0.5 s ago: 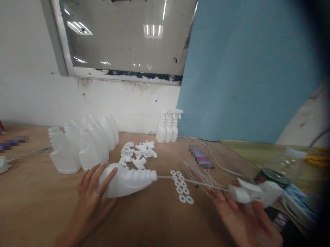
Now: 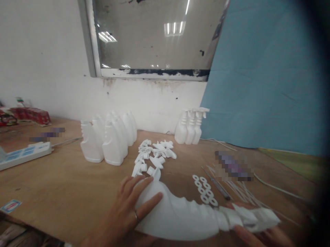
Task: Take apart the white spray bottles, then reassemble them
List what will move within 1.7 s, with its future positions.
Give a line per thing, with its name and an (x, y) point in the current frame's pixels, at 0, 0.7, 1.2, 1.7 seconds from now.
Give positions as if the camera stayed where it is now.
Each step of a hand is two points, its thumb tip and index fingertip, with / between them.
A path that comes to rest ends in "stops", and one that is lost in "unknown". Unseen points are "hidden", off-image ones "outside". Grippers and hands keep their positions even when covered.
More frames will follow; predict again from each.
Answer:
white trigger spray head with tube: (288, 226) (233, 225) (227, 223) (226, 223)
left hand: (150, 221)/(160, 194) (147, 218)/(162, 199) stops

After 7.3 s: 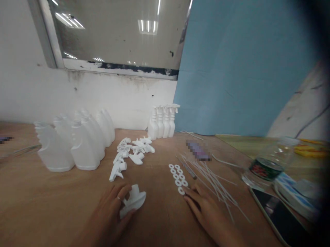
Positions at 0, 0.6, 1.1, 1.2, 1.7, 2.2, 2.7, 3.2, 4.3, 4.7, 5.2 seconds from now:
white trigger spray head: (134, 200) (143, 208) (147, 213) (148, 214) (148, 216) (147, 216) (147, 212) (147, 215) (139, 204) stops
white ring washer: (181, 191) (174, 197) (172, 199) (166, 201) (148, 208) (147, 208) hidden hidden hidden hidden hidden
thin translucent dip tube: hidden hidden hidden hidden hidden hidden hidden hidden (177, 156) (165, 153) (162, 158)
left hand: (130, 206)/(132, 188) (133, 217)/(143, 210) (135, 221)/(142, 197) (135, 223)/(142, 198) (137, 223)/(149, 211) (141, 226)/(155, 209) (143, 225)/(156, 207) (138, 224)/(147, 212) (131, 213)/(138, 199) (132, 213)/(141, 198) (130, 214)/(141, 198)
right hand: (189, 194)/(181, 190) (181, 197)/(174, 197) (175, 198)/(174, 202) (171, 202)/(165, 204) (157, 226)/(147, 214) (153, 223)/(146, 213) (153, 217)/(143, 203) (175, 189)/(169, 177) (160, 181)/(157, 172) (139, 185)/(142, 189) (137, 189)/(139, 192)

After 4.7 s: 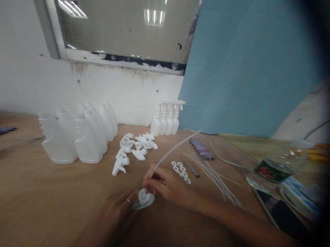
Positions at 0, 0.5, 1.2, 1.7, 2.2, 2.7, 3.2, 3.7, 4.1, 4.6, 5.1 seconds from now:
white plastic bottle: (88, 142) (88, 142) (88, 142) (88, 142) (88, 142) (88, 142) (90, 142) (117, 158) (122, 162) (136, 193) (137, 194)
white trigger spray head: (145, 199) (144, 199) (144, 199) (142, 197) (157, 232) (225, 189) (246, 188) (261, 188) (252, 184) (193, 188) (194, 191)
thin translucent dip tube: (170, 151) (167, 155) (167, 156) (153, 155) (140, 170) (174, 167) (182, 171) (194, 162) (186, 164) hidden hidden
left hand: (135, 208)/(144, 194) (133, 209)/(143, 194) (133, 207)/(143, 195) (135, 206)/(140, 197) (149, 225)/(147, 222) (98, 138)/(72, 131) (103, 152)/(87, 133) (119, 167)/(120, 147) (120, 171)/(126, 152) (143, 205)/(154, 185) (141, 204)/(155, 188)
right hand: (143, 182)/(146, 185) (141, 185)/(143, 188) (141, 190)/(144, 195) (141, 194)/(143, 198) (165, 225)/(149, 214) (205, 190)/(208, 178) (238, 191)/(226, 181) (261, 188)/(255, 180) (247, 184)/(239, 178) (186, 194)/(182, 178) (185, 193)/(185, 177)

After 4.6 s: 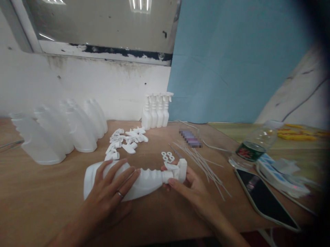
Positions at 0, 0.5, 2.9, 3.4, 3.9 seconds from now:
white plastic bottle: (124, 183) (125, 184) (103, 185) (99, 184) (117, 183)
white trigger spray head: (176, 172) (176, 174) (160, 192) (163, 186) (167, 178)
left hand: (130, 193)/(139, 173) (128, 193)/(140, 176) (137, 201)/(145, 183) (142, 205)/(141, 183) (134, 190)/(135, 170)
right hand: (169, 179)/(167, 165) (169, 177)/(171, 164) (147, 211)/(144, 198) unknown

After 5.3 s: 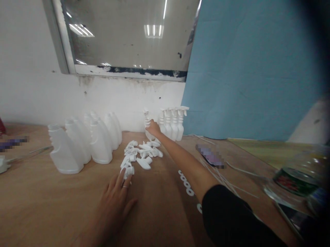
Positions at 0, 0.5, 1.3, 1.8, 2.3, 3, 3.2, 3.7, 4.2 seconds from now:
white trigger spray head: (146, 114) (153, 112) stops
white trigger spray head: (128, 172) (133, 186) (156, 211) (161, 219) stops
white ring washer: (200, 208) (200, 208) (201, 211) (169, 211) (160, 212) hidden hidden hidden hidden
thin translucent dip tube: hidden hidden hidden hidden hidden hidden (235, 198) (237, 175) (183, 165)
left hand: (130, 195)/(131, 175) (128, 193)/(129, 193) (146, 220)/(154, 203) (150, 223)/(159, 196) (151, 227)/(162, 219) (150, 228)/(162, 216) (148, 225)/(157, 203) (150, 224)/(156, 206) (152, 226)/(160, 216)
right hand: (147, 126)/(150, 123) (150, 127)/(152, 124) (203, 212)/(195, 207) (175, 216)/(169, 217) (167, 237)/(160, 217) (222, 188)/(222, 187) (237, 202)/(243, 208) (215, 182)/(215, 187) (173, 184)/(173, 192)

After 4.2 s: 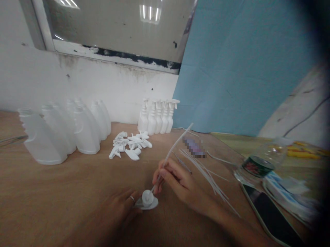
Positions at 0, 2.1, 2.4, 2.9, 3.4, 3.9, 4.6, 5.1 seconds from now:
white plastic bottle: (43, 141) (60, 153) (102, 162) (110, 169) (110, 168) (135, 191) (137, 194) (135, 194)
white trigger spray head: (148, 200) (246, 177) (250, 176) (240, 176) (244, 177) (190, 187) hidden hidden
thin translucent dip tube: (170, 152) (182, 162) (184, 162) (180, 169) (181, 170) hidden hidden hidden
left hand: (138, 207)/(147, 199) (73, 160)/(52, 141) (95, 169)/(98, 151) (99, 174)/(109, 156) (99, 175)/(110, 156) (124, 200)/(139, 181) (130, 199)/(142, 185) (129, 201)/(141, 187)
right hand: (160, 169)/(159, 177) (233, 180)/(233, 172) (245, 178)/(241, 170) (234, 178)/(235, 170) (237, 179)/(234, 171) (183, 191)/(179, 180) unknown

